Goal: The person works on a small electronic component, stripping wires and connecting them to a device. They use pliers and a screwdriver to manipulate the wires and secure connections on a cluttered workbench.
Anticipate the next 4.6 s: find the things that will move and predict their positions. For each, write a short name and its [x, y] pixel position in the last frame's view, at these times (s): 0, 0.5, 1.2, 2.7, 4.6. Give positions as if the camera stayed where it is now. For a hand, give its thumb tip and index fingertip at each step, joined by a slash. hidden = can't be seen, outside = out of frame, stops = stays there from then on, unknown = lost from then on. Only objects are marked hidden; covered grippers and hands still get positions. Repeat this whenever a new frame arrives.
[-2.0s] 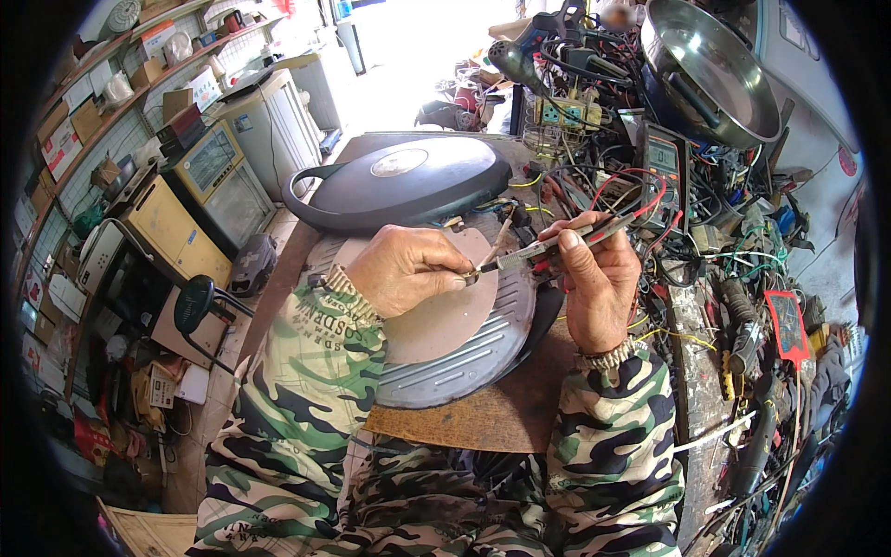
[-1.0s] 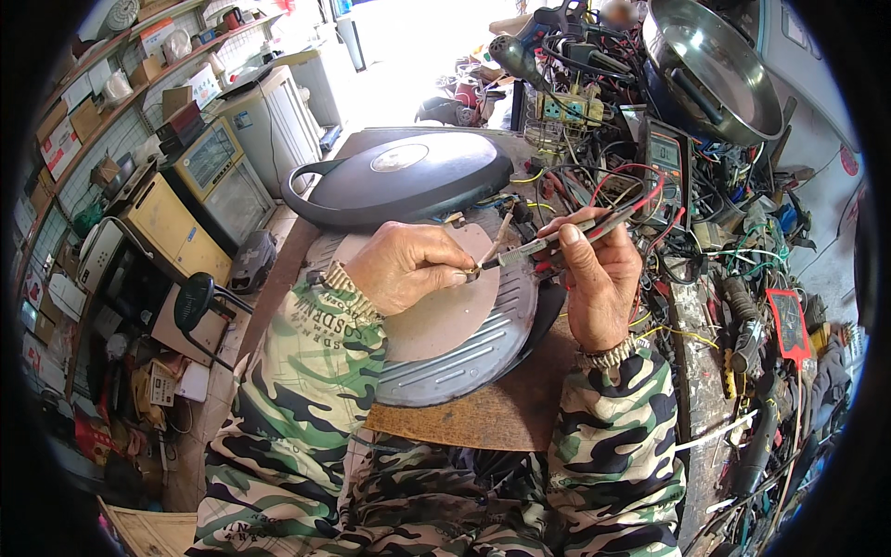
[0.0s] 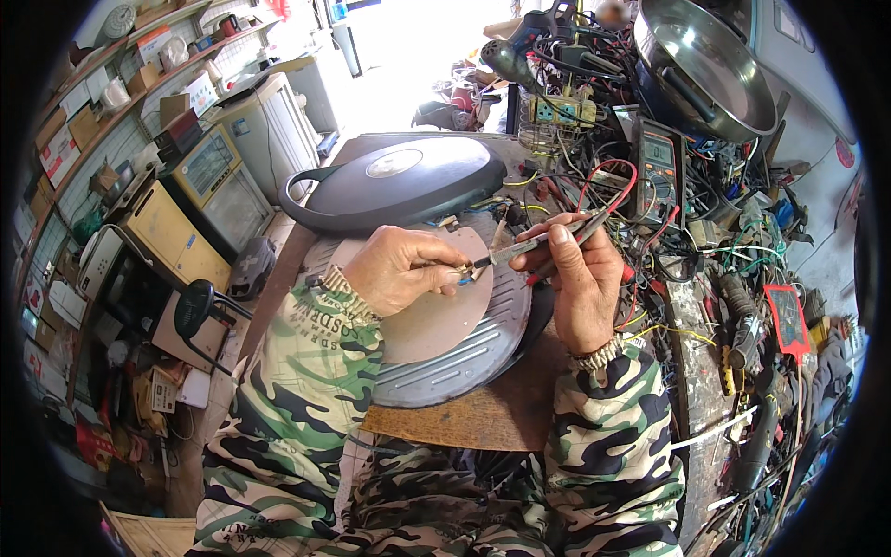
blue wire with white sleeves: [469, 278] [472, 279] [473, 280] [472, 281] [485, 268]

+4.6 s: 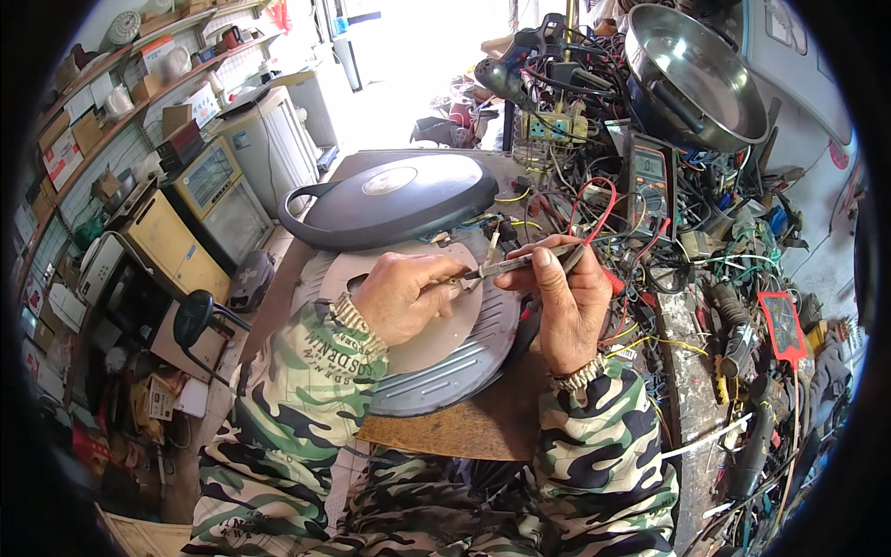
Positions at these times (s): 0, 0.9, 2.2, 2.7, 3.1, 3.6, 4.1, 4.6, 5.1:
grey multimeter probe with black tip: [515, 263] [502, 269] [514, 249] [517, 256] [522, 257] [524, 259] [519, 259] [525, 238] [597, 268]
grey multimeter probe with red tip: [572, 259] [553, 273] [552, 189] [550, 203] [555, 208] [557, 211] [563, 212] [578, 202] [621, 242]
blue wire with white sleeves: [472, 283] [473, 273] [476, 289] [471, 289] [476, 288] [481, 289] [482, 290] [467, 282] [458, 258]
left hand: [452, 288]/[464, 275] [458, 287]/[468, 271] [454, 281]/[464, 280] [452, 286]/[462, 280] [453, 286]/[462, 280] [454, 286]/[465, 279] [447, 285]/[453, 291] [455, 279]/[460, 258] [411, 236]/[430, 226]
right hand: [542, 252]/[534, 245] [516, 264]/[515, 251] [561, 182]/[548, 190] [545, 192]/[527, 202] [529, 201]/[521, 208] [523, 209]/[517, 213] [524, 209]/[518, 210] [553, 195]/[538, 221] [592, 229]/[613, 216]

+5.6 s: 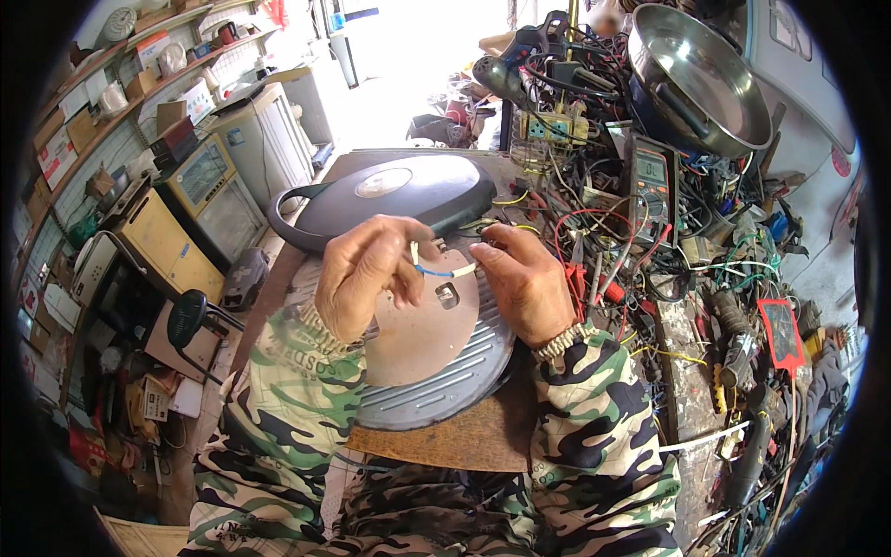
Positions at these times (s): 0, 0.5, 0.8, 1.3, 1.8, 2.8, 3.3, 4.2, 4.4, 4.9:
blue wire with white sleeves: [447, 274] [452, 283] [456, 286] [462, 288] [467, 294] [480, 335] [484, 325] [482, 325] [485, 324] [485, 292]
left hand: [391, 231]/[420, 238] [452, 309]/[441, 274] [443, 289]/[446, 274] [442, 293]/[441, 286] [448, 311]/[446, 301] [472, 341]/[482, 321] [461, 347]/[485, 326] [463, 275]/[485, 263] stops
right hand: [488, 269]/[477, 248] [487, 273]/[473, 248] [485, 275]/[474, 250] [487, 278]/[480, 253] [484, 272]/[479, 252] [484, 293]/[473, 262] [482, 284]/[473, 262] [536, 253]/[532, 245] [495, 299]/[514, 295] [494, 305]/[510, 304]

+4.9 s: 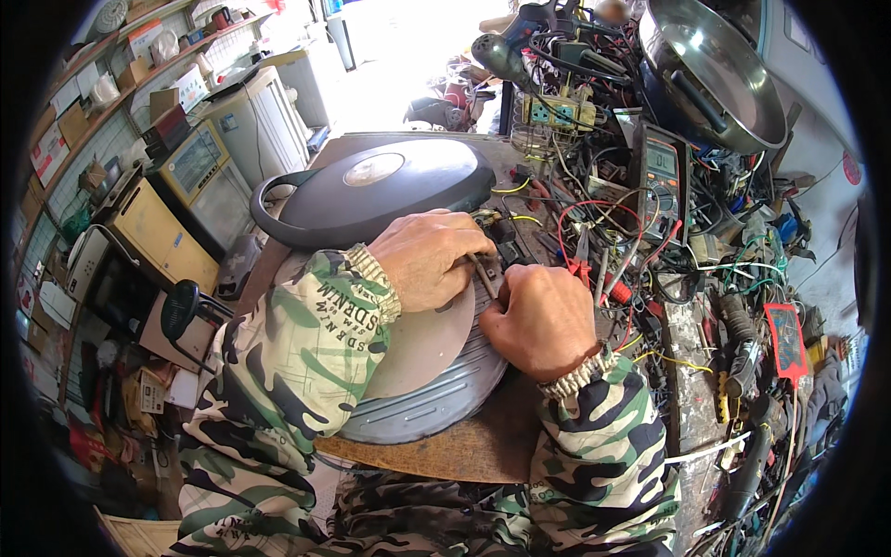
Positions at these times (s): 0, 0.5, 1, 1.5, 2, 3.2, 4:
blue wire with white sleeves: [491, 290] [500, 279] [516, 263] [519, 264] [480, 248] [538, 281] [549, 257]
left hand: [464, 266]/[491, 252] [474, 256]/[493, 245] [407, 203]/[418, 192] [436, 250]/[467, 247] [437, 241]/[464, 244] [487, 249]/[493, 242] [491, 248]/[498, 236]
right hand: [500, 305]/[517, 304] [511, 292]/[520, 291] [522, 279]/[533, 281] [528, 279]/[539, 282] [487, 277]/[487, 260] [577, 251]/[581, 236] [502, 259]/[512, 236]

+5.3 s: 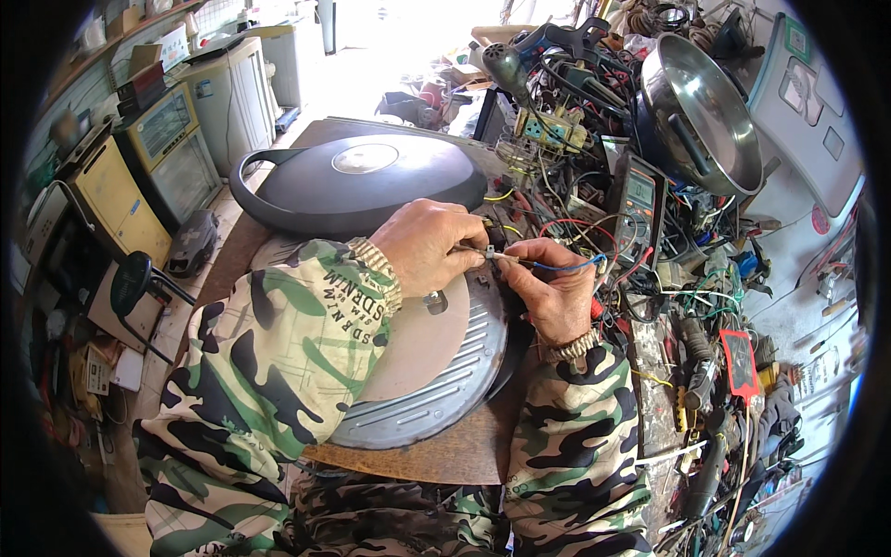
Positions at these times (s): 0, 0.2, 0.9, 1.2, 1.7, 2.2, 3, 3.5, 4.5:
blue wire with white sleeves: [533, 263] [534, 268] [544, 259] [551, 258] [553, 264] [551, 265] [551, 268] [532, 264] [538, 261]
left hand: [474, 260]/[476, 246] [475, 261]/[478, 247] [481, 264]/[494, 251] [485, 263]/[489, 251] [486, 266]/[492, 255] [489, 267]/[493, 254] [494, 270]/[498, 255] [478, 267]/[487, 245] [486, 265]/[487, 253]
right hand: [501, 264]/[503, 257] [502, 265]/[506, 258] [537, 251]/[530, 269] [539, 249]/[534, 275] [529, 254]/[528, 278] [523, 255]/[522, 278] [523, 256]/[518, 284] [498, 262]/[505, 261] [540, 248]/[538, 261]

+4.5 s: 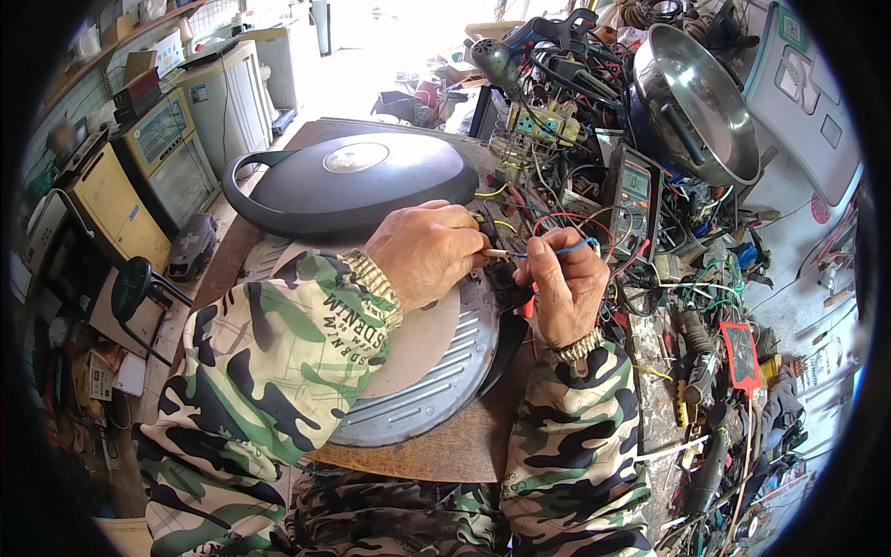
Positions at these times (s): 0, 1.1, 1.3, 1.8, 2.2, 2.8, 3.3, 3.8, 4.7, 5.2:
blue wire with white sleeves: [529, 255] [538, 257] [539, 259] [537, 259] [546, 267] [536, 272] [532, 277] [534, 296] [509, 306] [506, 301]
left hand: [477, 260]/[477, 248] [477, 264]/[475, 259] [481, 267]/[477, 259] [479, 269]/[479, 259] [474, 277]/[479, 248] [470, 267]/[467, 256] [467, 275]/[468, 266] [461, 278]/[461, 273] stops
right hand: [529, 242]/[529, 255] [514, 247]/[521, 266] [514, 248]/[524, 267] [507, 250]/[517, 255] [522, 259]/[516, 265] [497, 269]/[498, 264] [487, 280]/[489, 271] [493, 286]/[487, 257] [482, 288]/[481, 274] [479, 286]/[478, 267]

